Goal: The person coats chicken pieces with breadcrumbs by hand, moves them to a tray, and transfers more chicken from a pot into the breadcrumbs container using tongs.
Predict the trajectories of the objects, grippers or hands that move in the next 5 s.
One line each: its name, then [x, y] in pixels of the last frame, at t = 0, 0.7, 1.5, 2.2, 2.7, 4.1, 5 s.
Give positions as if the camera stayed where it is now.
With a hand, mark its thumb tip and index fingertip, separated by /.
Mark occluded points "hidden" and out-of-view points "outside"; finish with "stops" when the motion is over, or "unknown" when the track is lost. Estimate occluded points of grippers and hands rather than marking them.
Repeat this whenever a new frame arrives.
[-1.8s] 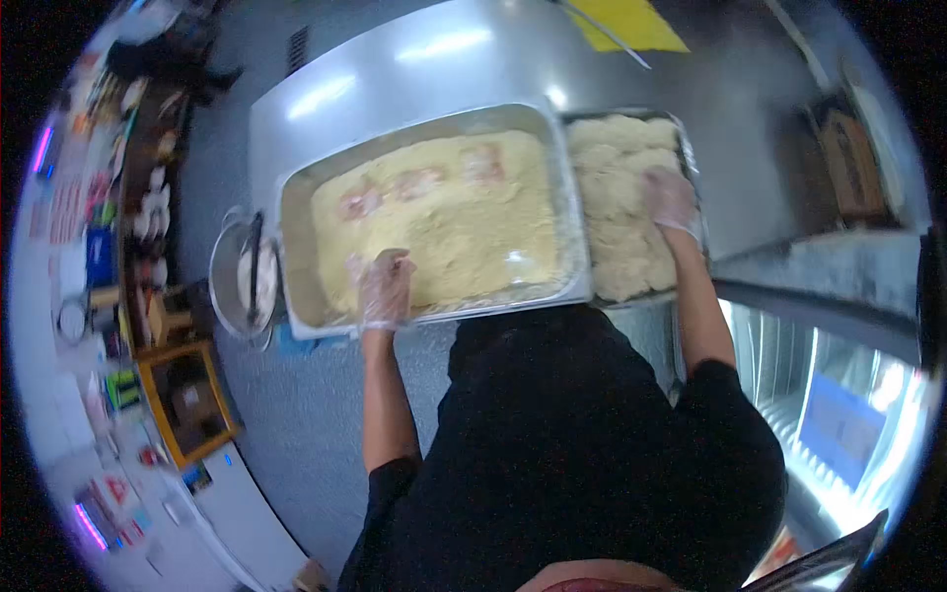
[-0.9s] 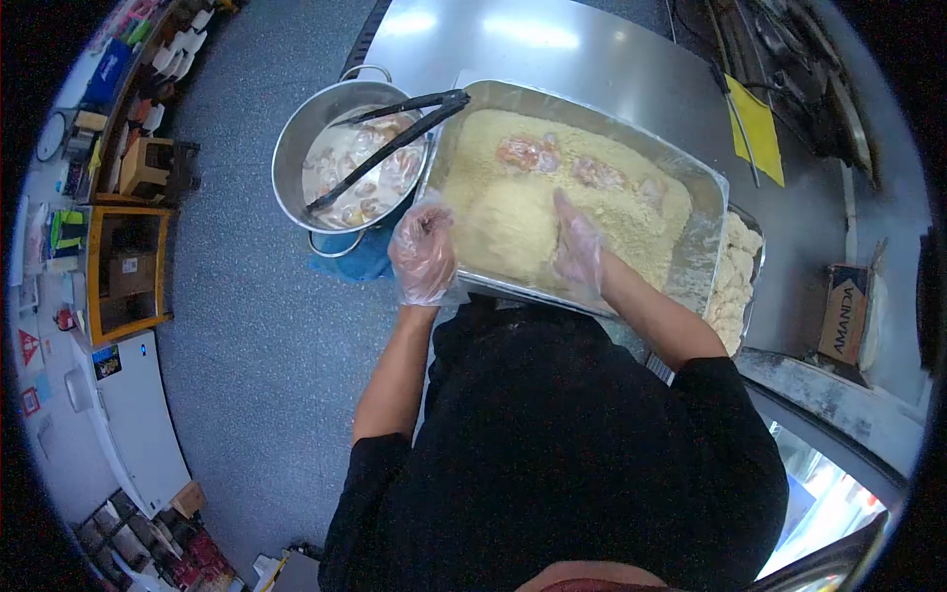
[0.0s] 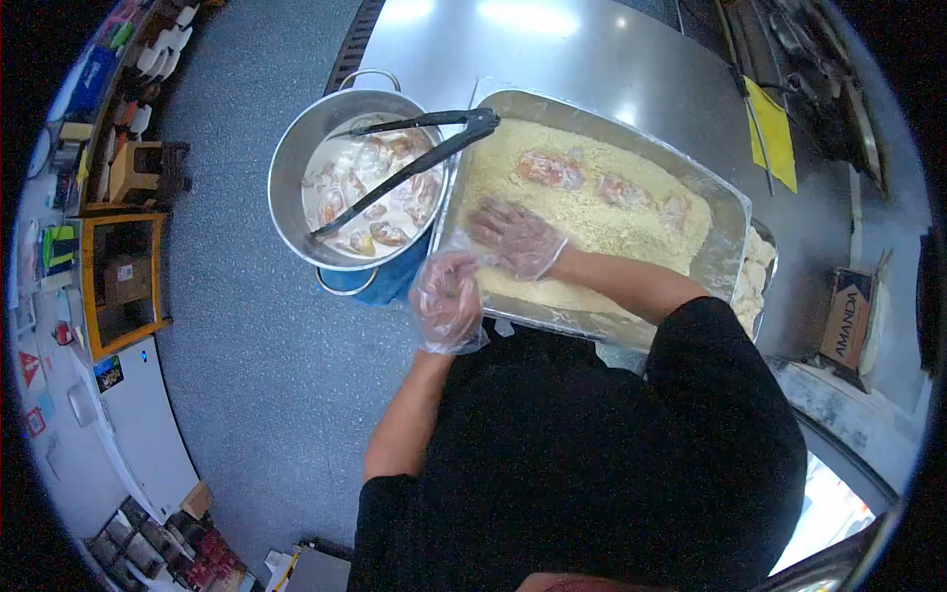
chicken piece: hidden hidden hidden [581, 245] [584, 267] hidden [596, 260]
left hand: [463, 259]/[463, 249] [463, 263]/[466, 257] [466, 274]/[471, 264] [515, 258]/[509, 237] [539, 246]/[503, 228] [654, 308]/[662, 292] [596, 283]/[567, 249]
right hand: [485, 251]/[473, 215] [507, 275]/[485, 237] [571, 251]/[566, 262] [582, 277]/[598, 242] [657, 278]/[667, 268] [741, 246]/[711, 237] [702, 254]/[698, 241]

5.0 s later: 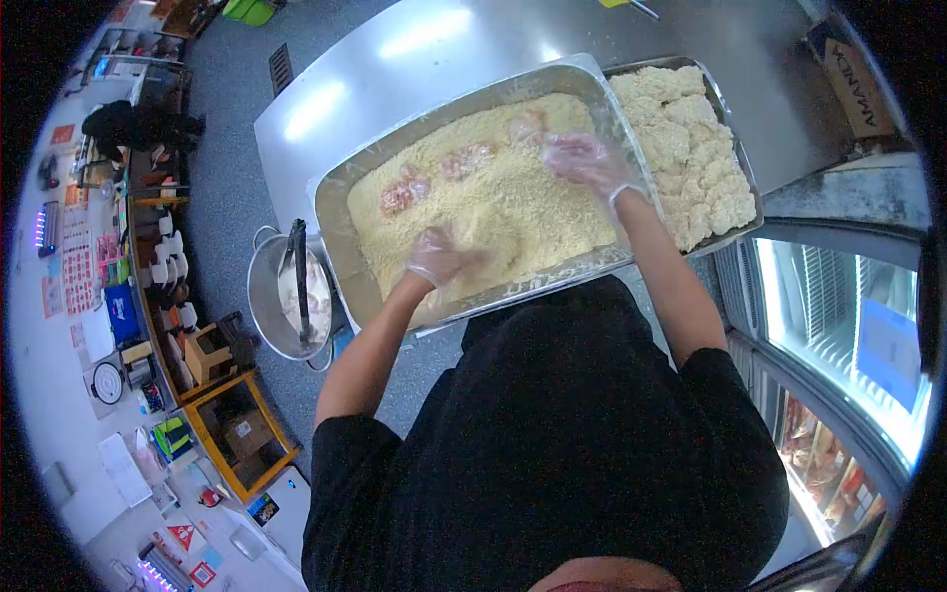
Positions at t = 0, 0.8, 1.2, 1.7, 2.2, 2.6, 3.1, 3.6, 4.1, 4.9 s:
chicken piece: [475, 235] [414, 238] [438, 236] [416, 236] [445, 221] [573, 191] [732, 140] [695, 117] stops
left hand: [484, 255]/[452, 243] [407, 272]/[377, 231] [431, 267]/[418, 234] [383, 249]/[362, 227] [433, 249]/[428, 242] [463, 250]/[447, 232] [469, 233]/[456, 226] [475, 233]/[462, 226] [455, 253]/[435, 255] [408, 192]/[452, 188]
right hand: [551, 153]/[550, 142] [456, 241]/[443, 215] [446, 252]/[441, 210] [444, 255]/[441, 215] [470, 240]/[460, 208] [601, 180]/[602, 167] [735, 132]/[742, 119] [732, 149]/[734, 130] [585, 214]/[591, 183] [459, 163]/[438, 187]

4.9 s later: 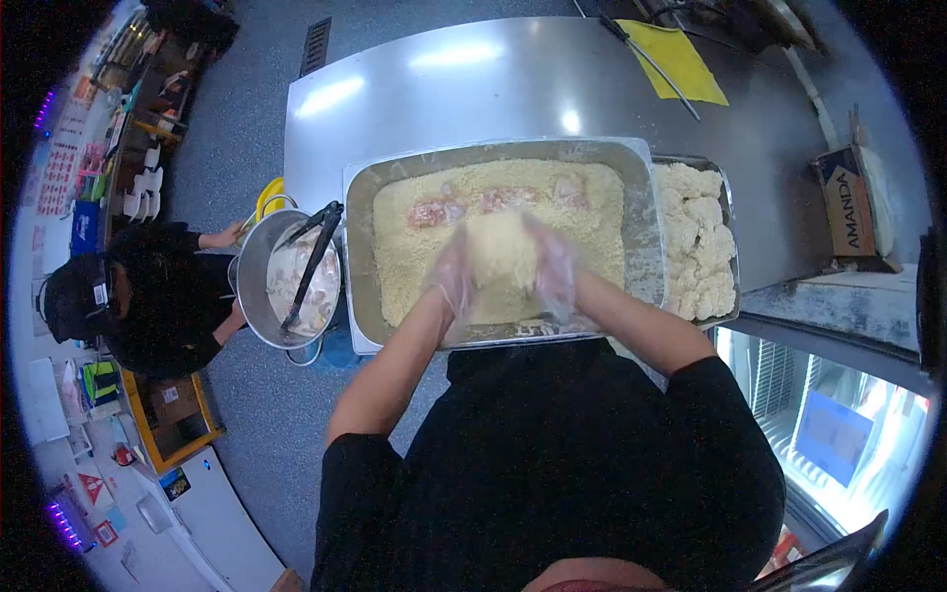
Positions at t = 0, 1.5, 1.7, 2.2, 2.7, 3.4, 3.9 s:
left hand: [462, 213]/[496, 222] [550, 240]/[550, 248] [475, 228]/[498, 230] [428, 263]/[417, 255] [394, 240]/[391, 233] [465, 265]/[443, 246] [508, 280]/[509, 239]
right hand: [521, 204]/[488, 218] [559, 230]/[540, 247] [506, 220]/[488, 235] [463, 247]/[476, 243] [462, 195]/[443, 212] [579, 232]/[575, 227] [580, 232]/[579, 227]

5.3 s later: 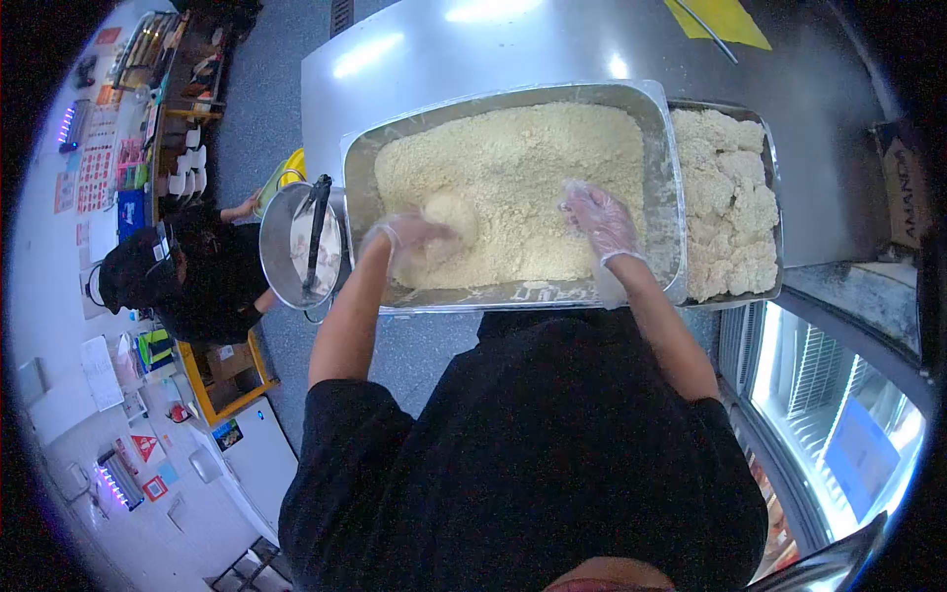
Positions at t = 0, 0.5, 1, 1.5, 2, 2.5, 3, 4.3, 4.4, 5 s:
chicken piece: [448, 216] [430, 204] [433, 195] hidden hidden hidden hidden [532, 169] [532, 173] [511, 172]
left hand: [440, 238]/[446, 228] [473, 263]/[437, 252] [449, 221]/[451, 223] [455, 176]/[434, 151] [474, 173]/[448, 133] [422, 218]/[423, 190] [422, 209]/[410, 191] [535, 189]/[519, 147] [533, 194]/[515, 156] [510, 197]/[487, 168]
right hand: [570, 193]/[567, 192] [558, 201]/[557, 196] [555, 205]/[558, 199] [560, 205]/[567, 201] [572, 191]/[574, 188] [578, 171]/[579, 180] [525, 196]/[529, 196] [528, 206]/[498, 132] [524, 210]/[503, 133] [510, 209]/[513, 137]

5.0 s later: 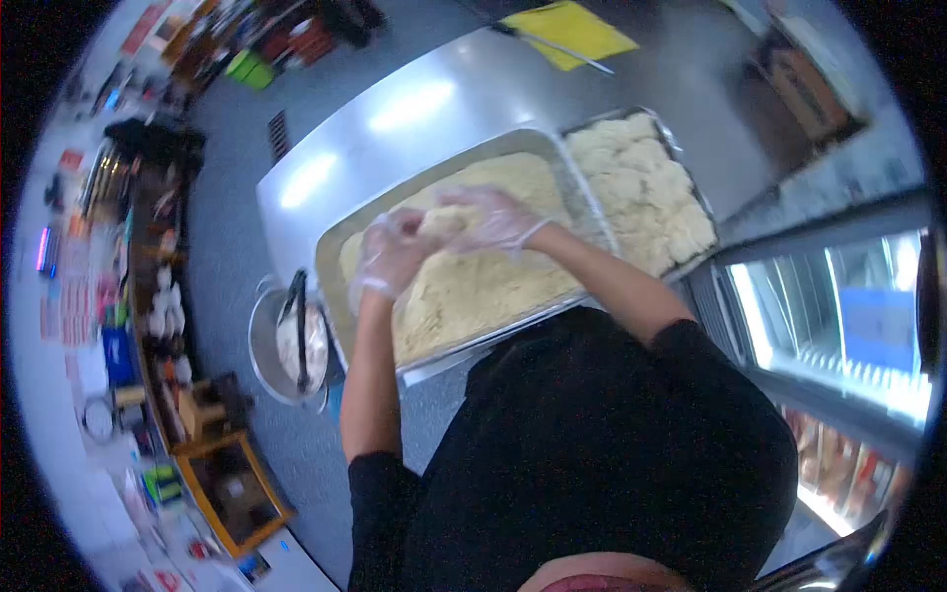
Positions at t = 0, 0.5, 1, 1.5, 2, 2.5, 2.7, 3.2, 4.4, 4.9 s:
chicken piece: [445, 222] [473, 231] [641, 167] [627, 217] stops
chicken piece: hidden hidden hidden hidden hidden hidden hidden hidden [404, 239] [439, 264]
left hand: [448, 237]/[426, 223] [442, 246]/[429, 220] [418, 276]/[407, 266] [419, 284]/[412, 276] [383, 285]/[369, 284] [470, 208]/[450, 179] [467, 234]/[447, 215] [483, 261]/[469, 222] [423, 232]/[404, 213] [465, 270]/[451, 279]
right hand: [451, 247]/[439, 193] [473, 244]/[474, 215] [640, 173]/[645, 151] [642, 203]/[657, 197] [640, 201]/[650, 184] [468, 195]/[466, 169] [478, 218]/[475, 188] [512, 198]/[516, 179] [526, 186]/[531, 175] [515, 179]/[521, 178]

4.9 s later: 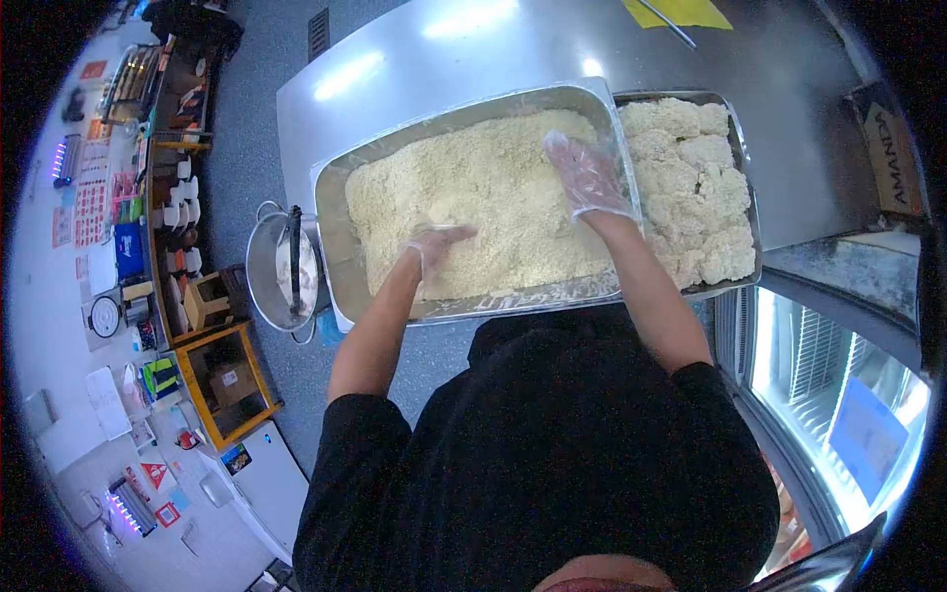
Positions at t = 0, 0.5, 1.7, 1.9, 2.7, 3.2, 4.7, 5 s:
chicken piece: [448, 215] [399, 219] [377, 241] [378, 236] [417, 254] [743, 220] [677, 202] hidden
left hand: [474, 229]/[461, 230] [396, 237]/[387, 199] [384, 232]/[404, 196] [389, 230]/[389, 199] [421, 244]/[413, 210] [723, 223]/[717, 196] [575, 248]/[547, 207] [580, 212]/[551, 208]
right hand: [550, 147]/[558, 143] [489, 230]/[490, 199] [426, 242]/[431, 199] [424, 238]/[422, 190] [465, 246]/[468, 219] [745, 230]/[739, 203] [676, 202]/[688, 184] [620, 183]/[632, 164]

